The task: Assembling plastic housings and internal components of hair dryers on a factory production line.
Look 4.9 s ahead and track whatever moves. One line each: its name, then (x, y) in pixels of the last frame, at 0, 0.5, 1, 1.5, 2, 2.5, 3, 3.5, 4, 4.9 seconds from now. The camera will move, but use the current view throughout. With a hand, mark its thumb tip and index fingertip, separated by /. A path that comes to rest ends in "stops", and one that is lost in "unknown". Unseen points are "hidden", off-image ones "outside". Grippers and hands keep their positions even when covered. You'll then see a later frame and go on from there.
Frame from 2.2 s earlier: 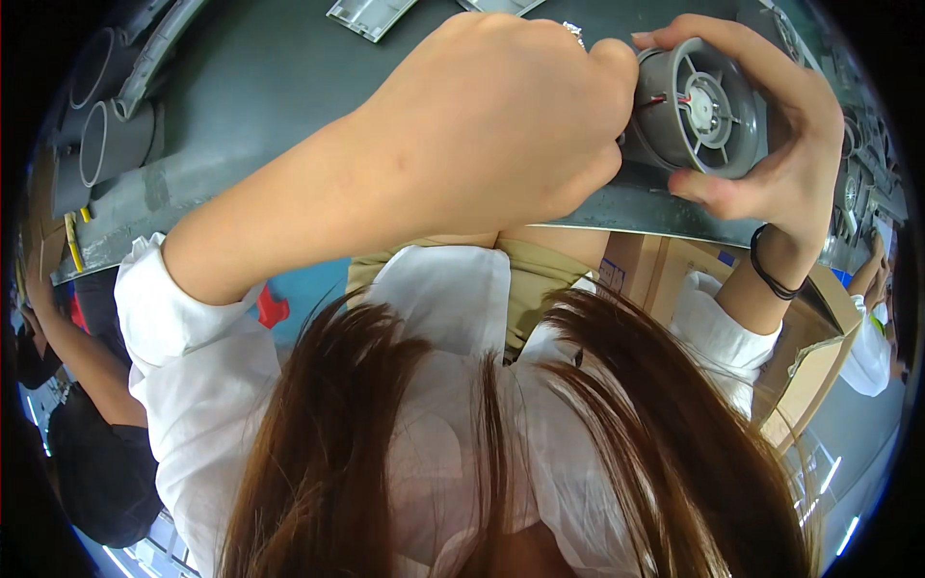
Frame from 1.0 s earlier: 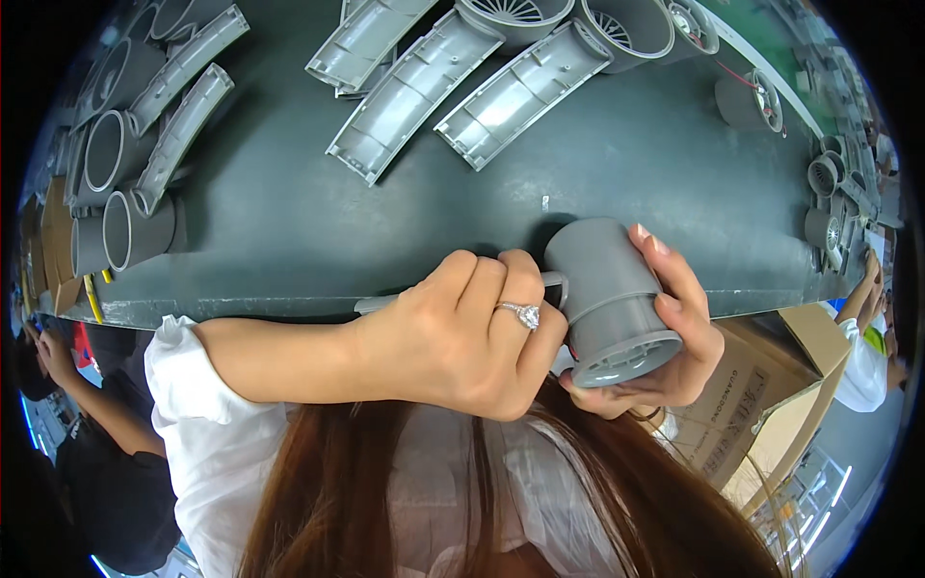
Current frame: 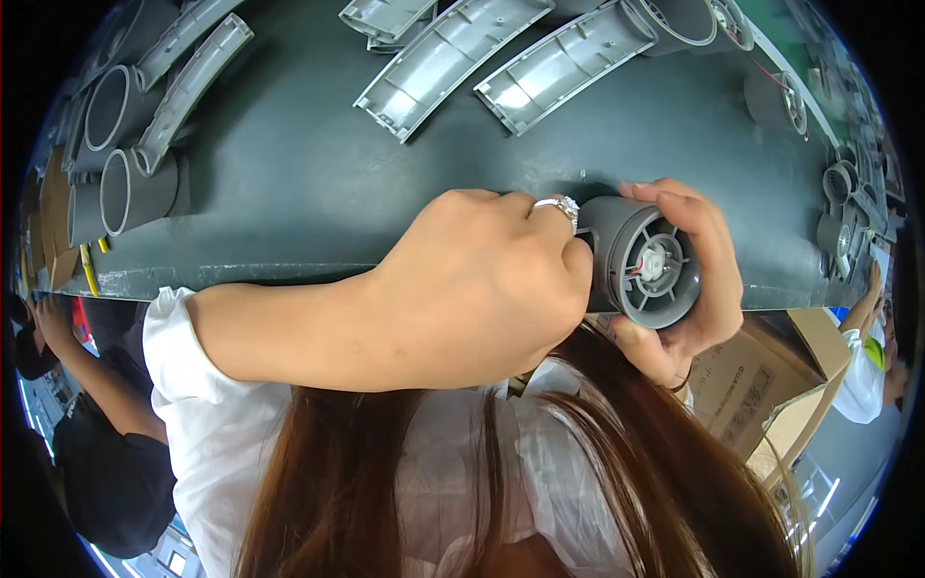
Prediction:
gray hair dryer housing with handle: (598, 249) (581, 257) (557, 256) (558, 259) (555, 247) (557, 259) (619, 272) hidden hidden hidden
gray cylindrical motor insert with wires: (650, 264) (652, 265) (629, 254) (632, 262) (645, 254) (655, 272) (728, 286) hidden hidden hidden
gray hair dryer housing with handle: (614, 36) (614, 36) (614, 36) (614, 36) (614, 36) (614, 36) (614, 36) (614, 36) (614, 36) (601, 50)
gray cylindrical motor insert with wires: (728, 26) (728, 26) (728, 26) (728, 26) (728, 26) (728, 26) (728, 26) (728, 26) (728, 26) (686, 83)
left hand: (537, 290)/(529, 270) (477, 295)/(494, 274) (456, 293)/(458, 278) (503, 281)/(495, 249) (482, 275)/(483, 259) (463, 258)/(456, 258) (481, 270)/(464, 214) unknown
right hand: (612, 318)/(663, 198) (599, 312)/(640, 199) (580, 320)/(609, 192) (565, 307)/(602, 191) (566, 294)/(604, 180) (564, 296)/(600, 185) (576, 272)/(663, 162) (575, 254)/(605, 206) (611, 233)/(637, 189) (693, 97)/(691, 46)

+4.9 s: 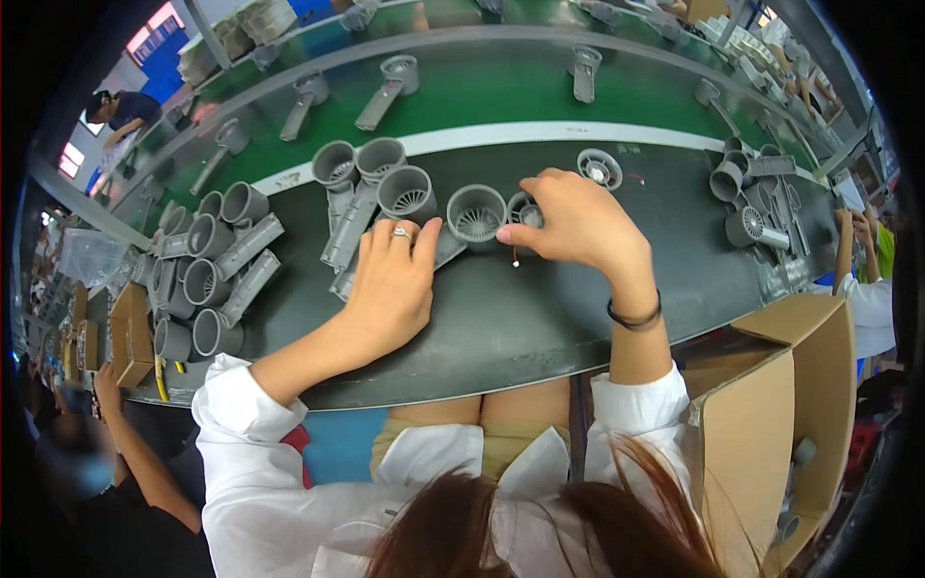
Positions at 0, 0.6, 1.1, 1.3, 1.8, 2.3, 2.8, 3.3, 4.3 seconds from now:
gray hair dryer housing with handle: (457, 234) (471, 310) (458, 303) stops
gray cylindrical motor insert with wires: (528, 220) (569, 298) (527, 349) (492, 363) (497, 364) (482, 349) (488, 357) (486, 342) (527, 287)
left hand: (412, 275)/(432, 223) (432, 344)/(447, 288) (454, 382)/(435, 285) (449, 365)/(443, 351) (451, 364)/(452, 364) (434, 340)/(435, 348) (436, 348)/(439, 351) (426, 337)/(446, 337) (429, 324)/(427, 278)
right hand: (529, 228)/(523, 190) (561, 324)/(550, 257) (510, 354)/(515, 306) (477, 378)/(477, 329) (480, 395)/(488, 316) (451, 415)/(478, 333) (459, 412)/(480, 354) (482, 379)/(513, 312) (523, 285)/(508, 273)

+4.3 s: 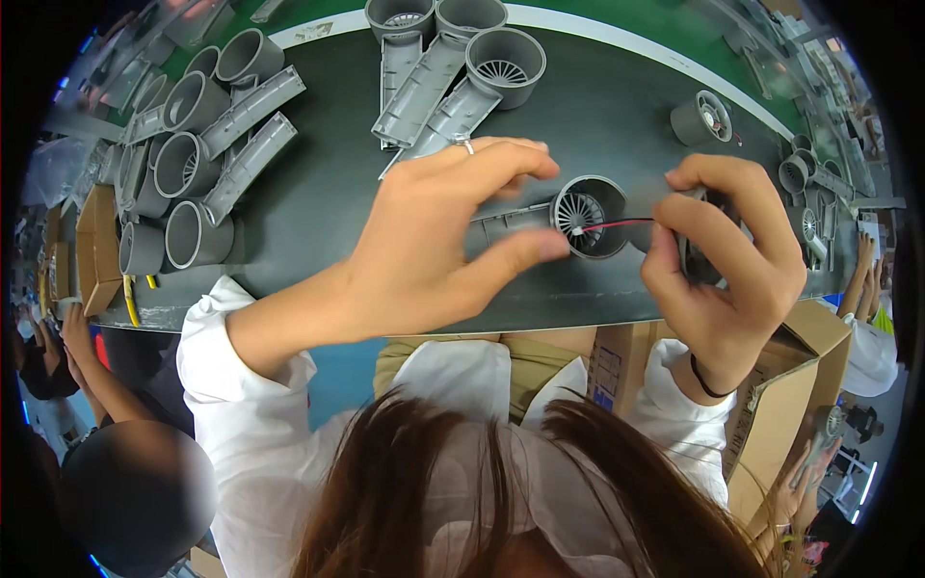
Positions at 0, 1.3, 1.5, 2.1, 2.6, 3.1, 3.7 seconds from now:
gray hair dryer housing with handle: (556, 221) (577, 235) (573, 220) (582, 220) (569, 227) (568, 259) (564, 270)
gray cylindrical motor insert with wires: (694, 236) (615, 287) (612, 277) (623, 277) (605, 226) (593, 219) (606, 249)
left hand: (546, 243)/(546, 177) (532, 274)/(546, 249) (529, 258)/(533, 246) (549, 255)/(547, 234) (538, 259)/(536, 243) (540, 254)/(535, 240) (537, 274)/(528, 258)
right hand: (676, 227)/(681, 212) (608, 283)/(611, 279) (604, 274)/(613, 266) (589, 268)/(625, 233) (562, 232)/(592, 197) (539, 172)/(658, 204) (621, 327)/(654, 258)

